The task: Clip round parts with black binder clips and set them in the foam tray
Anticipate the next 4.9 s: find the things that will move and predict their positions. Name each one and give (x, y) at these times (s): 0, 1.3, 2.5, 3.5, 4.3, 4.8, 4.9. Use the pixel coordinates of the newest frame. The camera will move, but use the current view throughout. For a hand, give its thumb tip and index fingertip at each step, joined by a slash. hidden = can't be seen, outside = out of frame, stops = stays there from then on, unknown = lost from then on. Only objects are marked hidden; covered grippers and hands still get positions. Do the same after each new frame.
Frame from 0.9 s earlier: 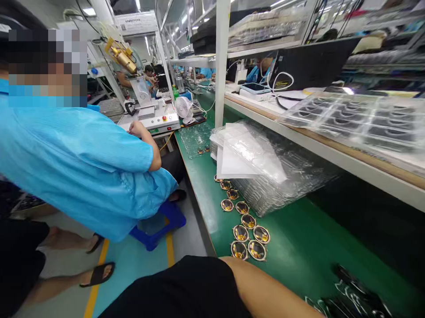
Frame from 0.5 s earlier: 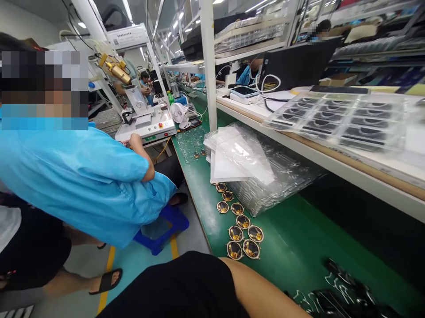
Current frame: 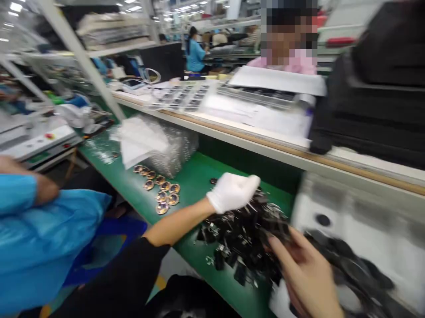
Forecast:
round part with binder clips attached: (269, 221) (290, 253) hidden (339, 184) stops
gold-rimmed round part: (162, 208) (162, 208) (162, 208) (162, 208) (190, 214) (249, 264) (252, 279)
dark round disc: hidden hidden hidden (277, 290) (232, 262) (249, 267) (252, 276)
left hand: (260, 184)/(249, 201) (309, 244)/(281, 256) unknown

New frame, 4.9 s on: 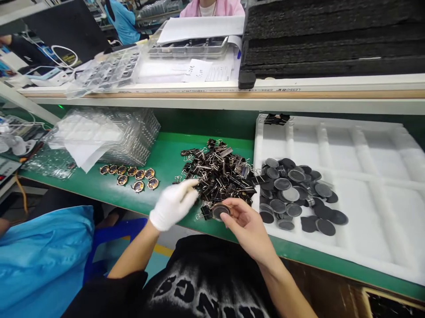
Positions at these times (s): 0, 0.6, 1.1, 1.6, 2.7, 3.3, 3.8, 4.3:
gold-rimmed round part: (220, 212) (221, 203) (219, 204) (244, 227) (250, 217) (221, 226) (232, 218) (246, 209)
dark round disc: (221, 211) (223, 203) (219, 208) (244, 232) (249, 220) (222, 229) (234, 222) (248, 212)
black binder clip: (177, 185) (180, 182) (208, 201) (228, 217) (242, 218) (226, 219) (240, 214) (259, 204)
black binder clip: hidden hidden hidden hidden hidden (184, 205) (219, 209) (231, 217)
left hand: (193, 191)/(196, 181) (178, 177)/(173, 179) (200, 193)/(206, 200) (225, 224)/(208, 215) (197, 196)/(193, 204) (182, 206)/(189, 189) (217, 212)/(208, 215) (222, 222)/(212, 232)
right hand: (221, 211)/(220, 203) (218, 203)/(217, 197) (217, 205)/(216, 204) (238, 230)/(235, 228) (248, 220)/(248, 210) (220, 226)/(221, 216) (231, 222)/(231, 204) (249, 206)/(250, 198)

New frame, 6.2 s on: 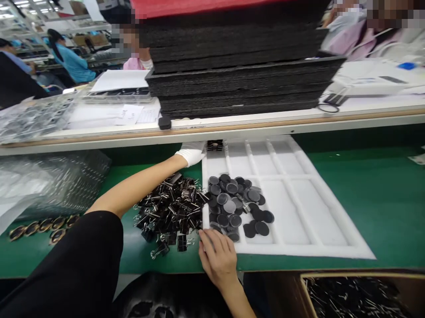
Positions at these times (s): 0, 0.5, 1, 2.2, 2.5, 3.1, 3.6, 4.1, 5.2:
gold-rimmed round part: (102, 230) (102, 230) (113, 229) (168, 243) (174, 249) (185, 250) (168, 246) (174, 254) (199, 228)
dark round disc: hidden hidden hidden (173, 240) (172, 247) (185, 249) (167, 251) (173, 258) (200, 227)
black binder clip: hidden hidden hidden hidden hidden (149, 208) (160, 243) (171, 244) (195, 240)
left hand: (207, 152)/(204, 144) (104, 219)/(101, 212) (114, 236)/(116, 219) (162, 233)/(179, 224) (176, 245)/(183, 224) (151, 211)/(148, 215) (156, 243)/(150, 250) (164, 253)/(147, 255) (151, 201)/(150, 198)
right hand: (206, 240)/(200, 231) (205, 234)/(203, 225) (175, 255)/(169, 251) (182, 257)/(172, 253) (184, 258)/(175, 247) (182, 250)/(181, 247) (163, 250)/(162, 246) (170, 259)/(169, 255) (197, 223)/(195, 225)

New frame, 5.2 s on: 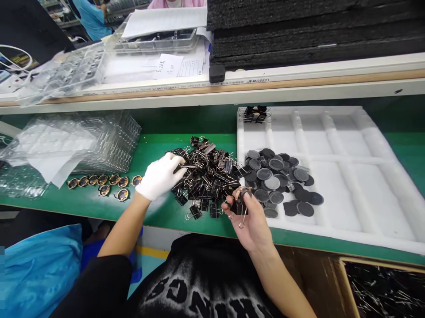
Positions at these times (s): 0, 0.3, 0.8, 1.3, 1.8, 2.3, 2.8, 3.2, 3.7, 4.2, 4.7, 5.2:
gold-rimmed round part: (243, 197) (227, 203) (219, 208) (233, 201) (226, 209) (226, 211) (249, 166) (254, 120) stops
dark round disc: (245, 196) (228, 201) (220, 208) (234, 202) (228, 209) (227, 214) (249, 165) hidden hidden hidden hidden hidden
black binder clip: (239, 207) (226, 214) (236, 209) (245, 203) (241, 207) (237, 210) (263, 165) (262, 121) stops
black binder clip: (186, 164) (182, 165) (204, 199) (213, 201) (215, 213) (216, 218) (237, 165) (247, 119) (248, 121) stops
gold-rimmed round part: (123, 194) (123, 194) (123, 194) (123, 194) (123, 194) (123, 194) (123, 194) (123, 194) (123, 194) (123, 194) (127, 197) (169, 190)
dark round disc: hidden hidden hidden hidden hidden hidden hidden hidden hidden (270, 207) (239, 208) (203, 209)
left hand: (185, 168)/(182, 165) (181, 164)/(179, 165) (196, 202)/(193, 202) (197, 206)/(187, 211) (200, 217)/(188, 221) (200, 221)/(188, 222) (239, 163)/(228, 175) (251, 122)/(245, 120) (253, 124)/(244, 119) (185, 153)/(187, 149) (133, 197)/(123, 192) (163, 187)/(168, 181)
right hand: (243, 191)/(238, 193) (226, 199)/(222, 194) (217, 207)/(214, 204) (230, 201)/(225, 197) (227, 210)/(222, 206) (223, 216)/(220, 213) (259, 204)/(270, 198) (246, 211)/(241, 204) (246, 211)/(240, 204) (254, 209)/(256, 203) (220, 213)/(216, 209) (206, 209)/(203, 206)

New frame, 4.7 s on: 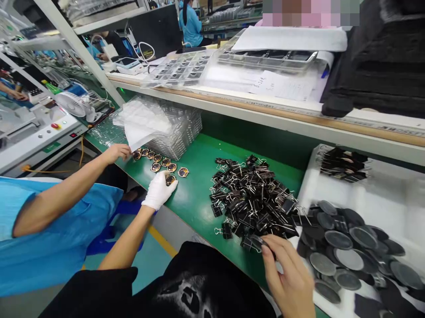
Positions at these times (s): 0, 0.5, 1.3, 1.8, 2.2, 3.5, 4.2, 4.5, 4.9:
gold-rimmed round part: (170, 179) (216, 195) (269, 247) (273, 246) (270, 242) (296, 268) (335, 264) (308, 261) (285, 223)
dark round disc: (291, 258) (250, 235) (274, 253) (276, 251) (274, 247) (303, 275) (343, 265) (315, 265) (285, 226)
black binder clip: hidden hidden hidden (233, 174) (260, 230) (278, 263) (324, 274) (338, 274) (304, 233)
black binder clip: hidden hidden hidden hidden hidden hidden hidden (271, 182) (276, 211)
left hand: (175, 181)/(169, 173) (213, 189)/(216, 185) (253, 237)/(266, 224) (237, 180)/(229, 185) (258, 231)/(250, 233) (260, 259)/(241, 240) (274, 187)/(256, 183) (271, 180)/(254, 185) (276, 205)/(268, 215)
right hand: (265, 249)/(261, 242) (256, 238)/(250, 231) (278, 253)/(274, 248) (278, 249)/(271, 242) (276, 246)/(271, 238) (303, 276)/(298, 264) (323, 274)/(337, 248) (308, 263)/(306, 253) (284, 226)/(287, 213)

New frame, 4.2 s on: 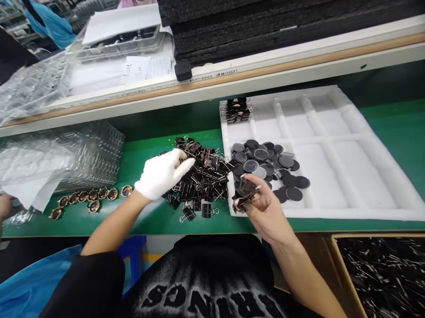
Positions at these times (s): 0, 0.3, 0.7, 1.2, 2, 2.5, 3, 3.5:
gold-rimmed round part: (246, 190) (232, 200) (211, 183) (223, 179) (231, 183) (232, 171) (229, 177) (271, 151)
dark round disc: (248, 188) (233, 201) (211, 186) (224, 181) (229, 185) (234, 173) (232, 178) (267, 147)
black binder clip: (242, 202) (246, 197) (224, 182) (238, 177) (243, 179) (248, 170) (242, 177) (290, 155)
black binder clip: hidden (190, 158) (201, 179) (204, 171) (218, 177) (219, 175) (220, 181) (254, 149)
left hand: (192, 161)/(184, 165) (189, 156)/(179, 169) (197, 175)/(200, 186) (204, 176)/(207, 166) (211, 181)/(200, 188) (208, 179)/(196, 187) (212, 186)/(203, 190) (254, 142)/(249, 145)
right hand: (239, 204)/(243, 178) (226, 204)/(229, 195) (207, 188)/(211, 174) (222, 179)/(225, 173) (221, 192)/(222, 173) (228, 172)/(233, 168) (226, 184)/(233, 172) (255, 184)/(290, 161)

